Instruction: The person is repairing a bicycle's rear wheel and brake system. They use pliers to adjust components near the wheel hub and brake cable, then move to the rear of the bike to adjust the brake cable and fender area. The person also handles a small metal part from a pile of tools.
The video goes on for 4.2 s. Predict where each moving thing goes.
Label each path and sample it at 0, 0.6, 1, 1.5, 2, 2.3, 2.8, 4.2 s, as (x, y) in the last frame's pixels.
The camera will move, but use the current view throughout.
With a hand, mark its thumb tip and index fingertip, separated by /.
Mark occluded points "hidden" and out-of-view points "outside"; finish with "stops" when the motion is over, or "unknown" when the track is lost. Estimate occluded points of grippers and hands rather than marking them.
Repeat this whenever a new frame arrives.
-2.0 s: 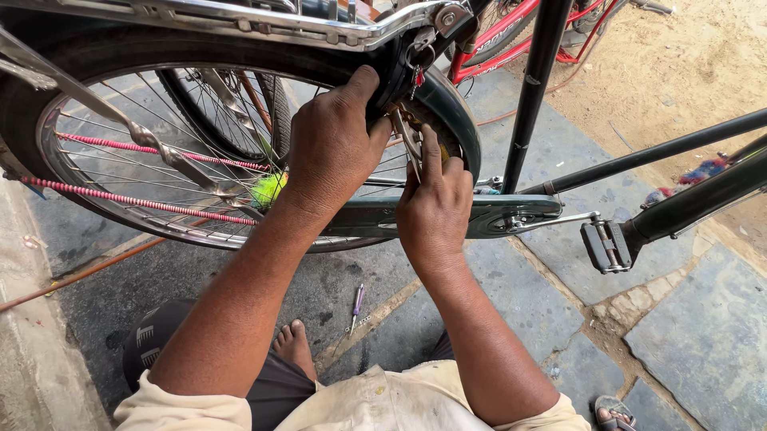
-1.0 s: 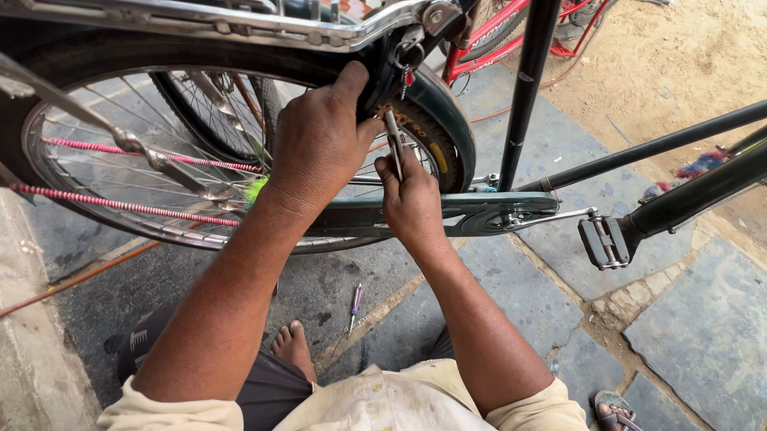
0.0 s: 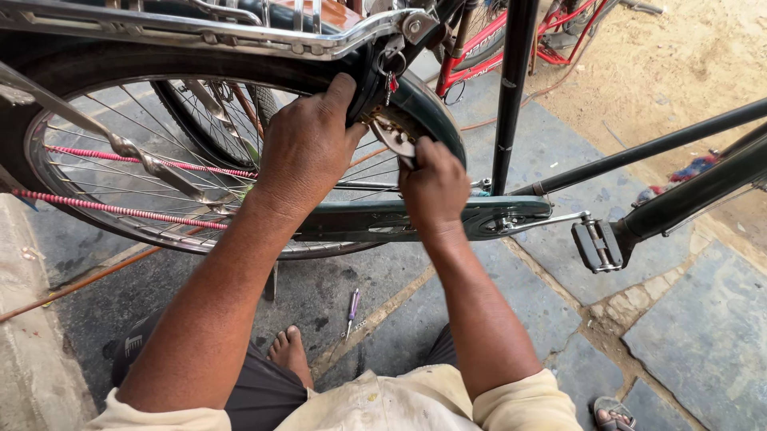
silver pliers: (398, 142) (410, 146) (419, 134) (418, 129) (409, 125) (393, 136) (397, 150) (371, 144)
rusty perforated metal strip: (372, 117) (379, 118) (378, 119) (374, 119) (363, 114) (353, 114) (355, 121) (342, 105)
black ring lock with keys: (366, 86) (366, 88) (366, 92) (368, 89) (359, 83) (351, 83) (354, 87) (339, 81)
left hand: (370, 130)/(349, 92) (373, 133)/(354, 95) (381, 134)/(358, 94) (377, 135)/(356, 92) (355, 123)/(345, 86) (350, 119)/(338, 79) (351, 127)/(340, 88) (352, 92)/(323, 85)
right hand: (402, 154)/(415, 163) (415, 172)/(423, 157) (454, 145)/(452, 131) (440, 136)/(459, 134) (421, 136)/(441, 130) (407, 151)/(430, 154) (409, 170)/(431, 165) (373, 164)/(402, 177)

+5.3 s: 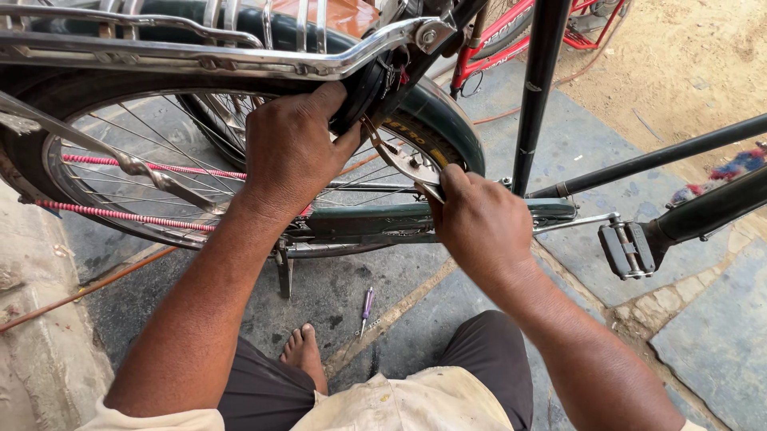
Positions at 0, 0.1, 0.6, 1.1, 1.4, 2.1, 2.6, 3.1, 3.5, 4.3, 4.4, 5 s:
silver pliers: (415, 169) (423, 153) (400, 172) (416, 170) (412, 181) (409, 178) (372, 177) (382, 137) (372, 142) (372, 143) (373, 143) (358, 138)
rusty perforated metal strip: (369, 127) (374, 123) (364, 134) (372, 131) (377, 138) (370, 138) (347, 133) (342, 142) (353, 148) (352, 143) (353, 143) (339, 140)
black ring lock with keys: (362, 93) (365, 88) (363, 92) (369, 90) (373, 97) (363, 100) (350, 93) (341, 91) (350, 87) (345, 90) (342, 93) (327, 93)
left hand: (367, 120)/(343, 102) (367, 119)/(341, 105) (362, 142)/(341, 120) (366, 145)/(347, 116) (368, 153)/(352, 122) (357, 144)/(350, 125) (343, 126)/(332, 113) (333, 120)/(329, 96) (337, 127)/(338, 108) (337, 124)/(339, 85) (341, 124)/(337, 81) (335, 112)/(330, 90)
right hand: (427, 189)/(454, 187) (437, 176)/(460, 173) (409, 191)/(438, 200) (421, 193)/(451, 197) (415, 200)/(442, 209) (420, 201)/(446, 206) (386, 200)/(403, 191) (361, 166)/(355, 136) (335, 173)/(347, 130) (322, 168)/(321, 140) (321, 168)/(318, 149) (308, 161)/(337, 107)

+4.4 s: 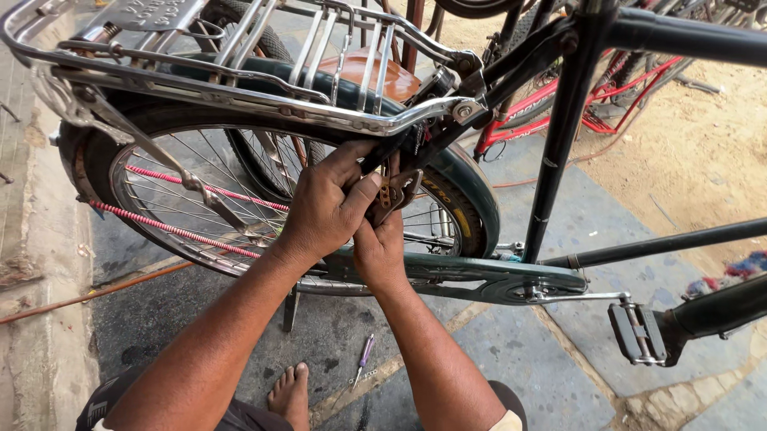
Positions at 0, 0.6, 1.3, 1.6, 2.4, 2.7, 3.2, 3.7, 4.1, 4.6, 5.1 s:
silver pliers: (401, 194) (382, 189) (393, 271) (404, 247) (401, 216) (400, 216) (413, 226) (415, 234) (395, 343) (371, 353) (371, 353)
rusty perforated metal strip: (383, 192) (373, 187) (385, 194) (390, 197) (383, 188) (377, 183) (398, 182) (385, 191) stops
black ring lock with keys: (383, 148) (370, 146) (389, 152) (401, 148) (389, 144) (386, 144) (394, 142) (395, 142) (395, 143) (396, 149) (395, 152)
left hand: (378, 174)/(381, 138) (375, 164)/(373, 144) (389, 193)/(382, 152) (384, 180)/(383, 154) (381, 177)/(373, 148) (396, 159)/(361, 147) (401, 155)/(378, 134) (401, 156)/(381, 136) (403, 157)/(380, 130) (398, 155)/(372, 147) (390, 177)/(380, 151)
right hand: (351, 209)/(351, 192) (342, 201)/(375, 159) (382, 301)/(379, 275) (393, 271)/(386, 252) (389, 236)/(372, 230) (392, 238)/(372, 227) (403, 241)/(384, 230) (405, 255)/(390, 243) (397, 356)/(399, 339) (417, 215)/(409, 165) (418, 208)/(409, 177)

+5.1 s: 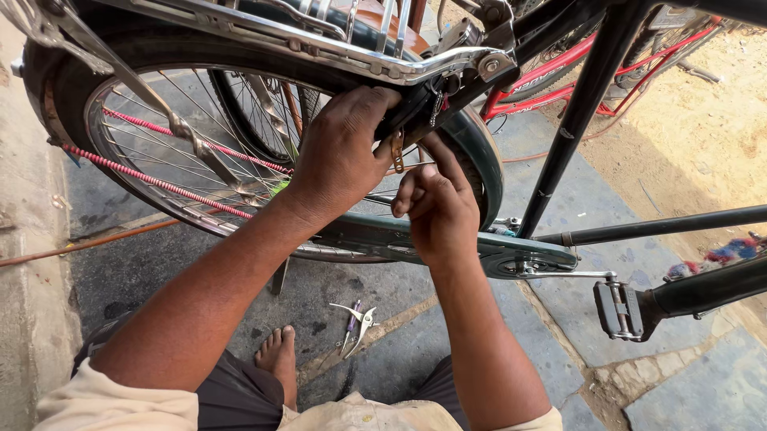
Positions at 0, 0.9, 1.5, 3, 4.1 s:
rusty perforated metal strip: (397, 152) (398, 132) (420, 130) (420, 133) (416, 140)
black ring lock with keys: (409, 107) (394, 96) (405, 97) (406, 102) (410, 102)
left hand: (401, 134)/(392, 104) (376, 129)/(373, 96) (404, 119)/(386, 102) (400, 133)/(382, 108) (409, 114)/(385, 104)
right hand: (428, 170)/(419, 137) (398, 150)/(399, 164) (423, 149)/(428, 175) (433, 152)/(445, 174) (418, 157)/(414, 185)

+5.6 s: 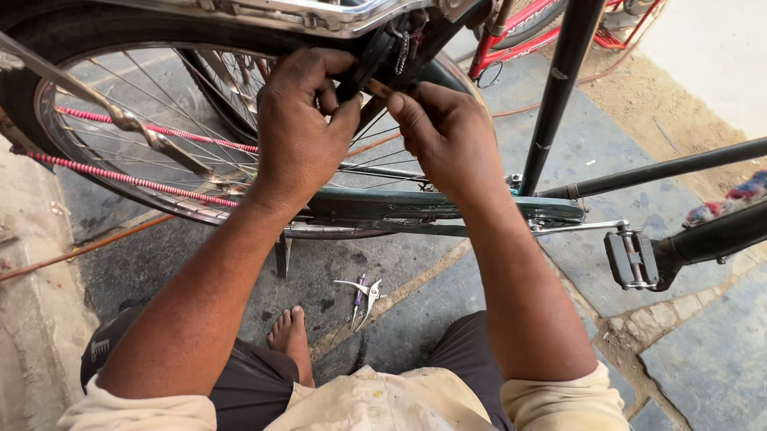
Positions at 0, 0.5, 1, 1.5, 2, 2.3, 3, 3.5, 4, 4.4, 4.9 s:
rusty perforated metal strip: (378, 89) (399, 210) (388, 322) (403, 327) (415, 331) stops
silver perforated metal strip: hidden hidden hidden hidden hidden hidden hidden (372, 295) (369, 223) (342, 187) (318, 129)
black ring lock with keys: (370, 59) (387, 57) (399, 66) hidden hidden hidden hidden hidden (382, 77) stops
left hand: (356, 95)/(354, 73) (368, 105)/(358, 74) (400, 104)/(370, 75) unknown
right hand: (395, 99)/(406, 129) (416, 214)/(427, 218) (392, 320)/(401, 317) (418, 330)/(419, 327) (364, 313)/(362, 308) (351, 313)/(352, 307) (361, 315)/(361, 310) (377, 288)/(376, 283) (384, 217)/(391, 207) (376, 186)/(375, 192) (354, 150)/(370, 121)

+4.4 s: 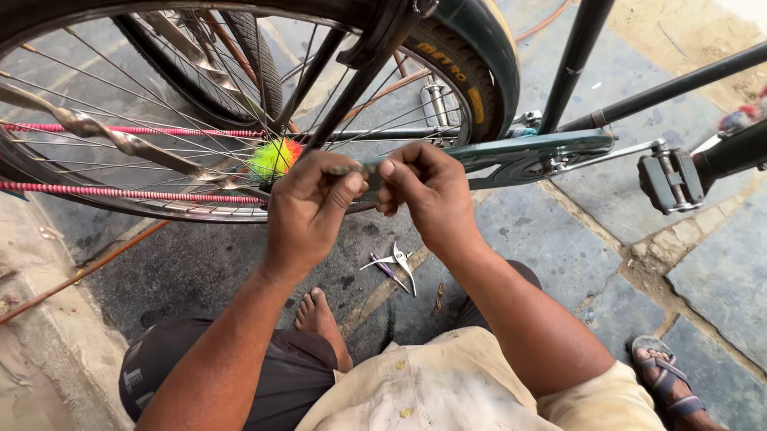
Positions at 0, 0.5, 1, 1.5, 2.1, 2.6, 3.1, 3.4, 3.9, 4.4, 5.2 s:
silver perforated metal strip: (351, 169) (310, 107) (335, 116) (330, 115) (344, 116) (352, 113) stops
left hand: (352, 176)/(355, 173) (319, 107)/(325, 112) (340, 120)/(331, 109) (330, 125)/(330, 99) (341, 113)/(343, 99) (351, 115)/(350, 102) (350, 107)/(356, 101) (347, 110)/(354, 110) (350, 108)/(354, 116) (351, 111)/(352, 98) (351, 113)/(349, 97)
right hand: (389, 161)/(387, 168) (357, 124)/(368, 87) (344, 107)/(361, 119) (341, 126)/(349, 105) (382, 134)/(376, 117) (355, 130)/(364, 130) (361, 125)/(369, 128) (364, 129)/(371, 131) (371, 127)/(370, 119) (361, 124)/(356, 113) (376, 109)/(356, 110)

